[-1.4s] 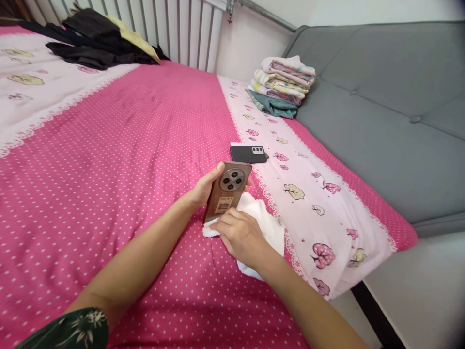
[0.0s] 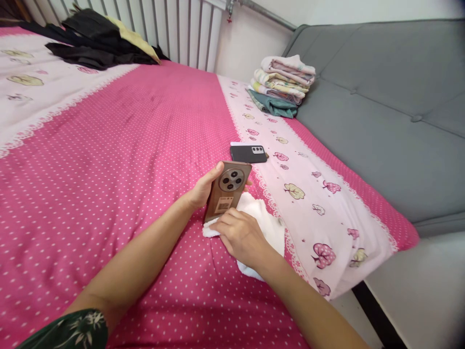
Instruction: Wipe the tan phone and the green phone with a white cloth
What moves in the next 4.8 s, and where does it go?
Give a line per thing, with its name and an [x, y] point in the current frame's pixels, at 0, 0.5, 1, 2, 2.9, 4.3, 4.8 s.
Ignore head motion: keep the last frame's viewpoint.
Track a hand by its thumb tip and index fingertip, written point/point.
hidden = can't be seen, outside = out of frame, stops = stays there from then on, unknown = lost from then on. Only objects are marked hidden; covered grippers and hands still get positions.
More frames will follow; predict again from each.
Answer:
tan phone with round camera: [227, 192] [228, 192] [227, 192] [227, 190] [213, 189] [217, 194] [215, 195]
left hand: [221, 159]/[246, 177] [221, 160]/[247, 177] [222, 159]/[246, 178] [221, 156]/[246, 173] [189, 159]/[224, 168] [197, 159]/[226, 170] [196, 159]/[225, 169]

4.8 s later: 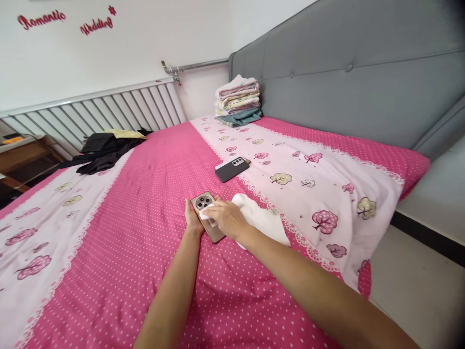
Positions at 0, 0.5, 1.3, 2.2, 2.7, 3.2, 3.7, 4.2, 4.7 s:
tan phone with round camera: [209, 217] [211, 211] [231, 169] [246, 170] [233, 180] [233, 180] [233, 180] [233, 180] [237, 173]
white cloth: [258, 221] [270, 221] [266, 223] [268, 220] [262, 229] stops
left hand: [188, 198]/[211, 194] [191, 197]/[207, 192] [241, 149]/[242, 157] [239, 172]/[236, 162] [179, 227]/[111, 192] [172, 229]/[88, 197] [187, 207]/[148, 172] [218, 178]/[210, 167] [236, 167]/[224, 164]
right hand: [208, 216]/[202, 217] [241, 209]/[236, 213] [243, 200]/[239, 199] [234, 200]/[232, 201] [219, 201]/[220, 166] [220, 197]/[219, 160] [232, 179]/[248, 132] [242, 179]/[243, 179] [241, 178]/[243, 174]

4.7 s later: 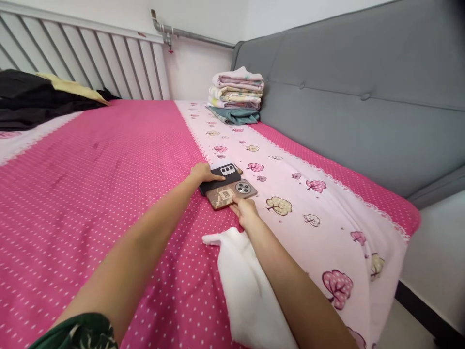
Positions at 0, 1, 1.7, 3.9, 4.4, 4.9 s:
tan phone with round camera: [231, 194] [235, 192] [242, 191] [8, 268] stops
black phone: [221, 178] [231, 173] [238, 189] outside stops
iridescent green phone: hidden hidden [222, 180] [222, 180] [229, 175] [172, 231]
left hand: [226, 180]/[210, 171] [230, 197]/[222, 176] [229, 218]/[229, 194] [98, 215]/[85, 205] [231, 184]/[218, 174] [193, 236]/[161, 219]

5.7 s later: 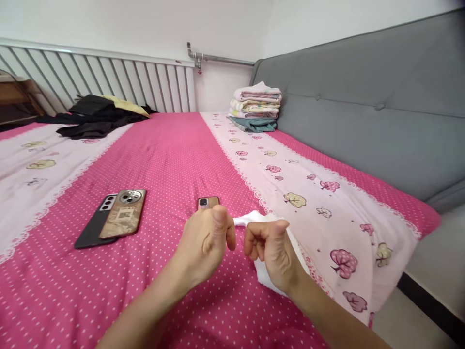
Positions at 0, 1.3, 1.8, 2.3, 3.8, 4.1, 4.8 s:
white cloth: [263, 252] [274, 255] [272, 258] [249, 247] [273, 260] [270, 257] [277, 268]
iridescent green phone: [209, 204] [212, 220] [214, 217] [180, 191] [238, 230] [237, 229] [246, 234]
left hand: [218, 208]/[233, 255] [213, 208]/[201, 212] [216, 207]/[216, 207] [171, 181]/[178, 177] [225, 203]/[252, 210] [223, 204]/[246, 216] [230, 207]/[256, 214]
right hand: [285, 222]/[248, 260] [244, 226]/[243, 218] [255, 226]/[252, 218] [241, 220]/[243, 208] [240, 231]/[233, 234] [237, 245]/[229, 252] [244, 222]/[236, 220]

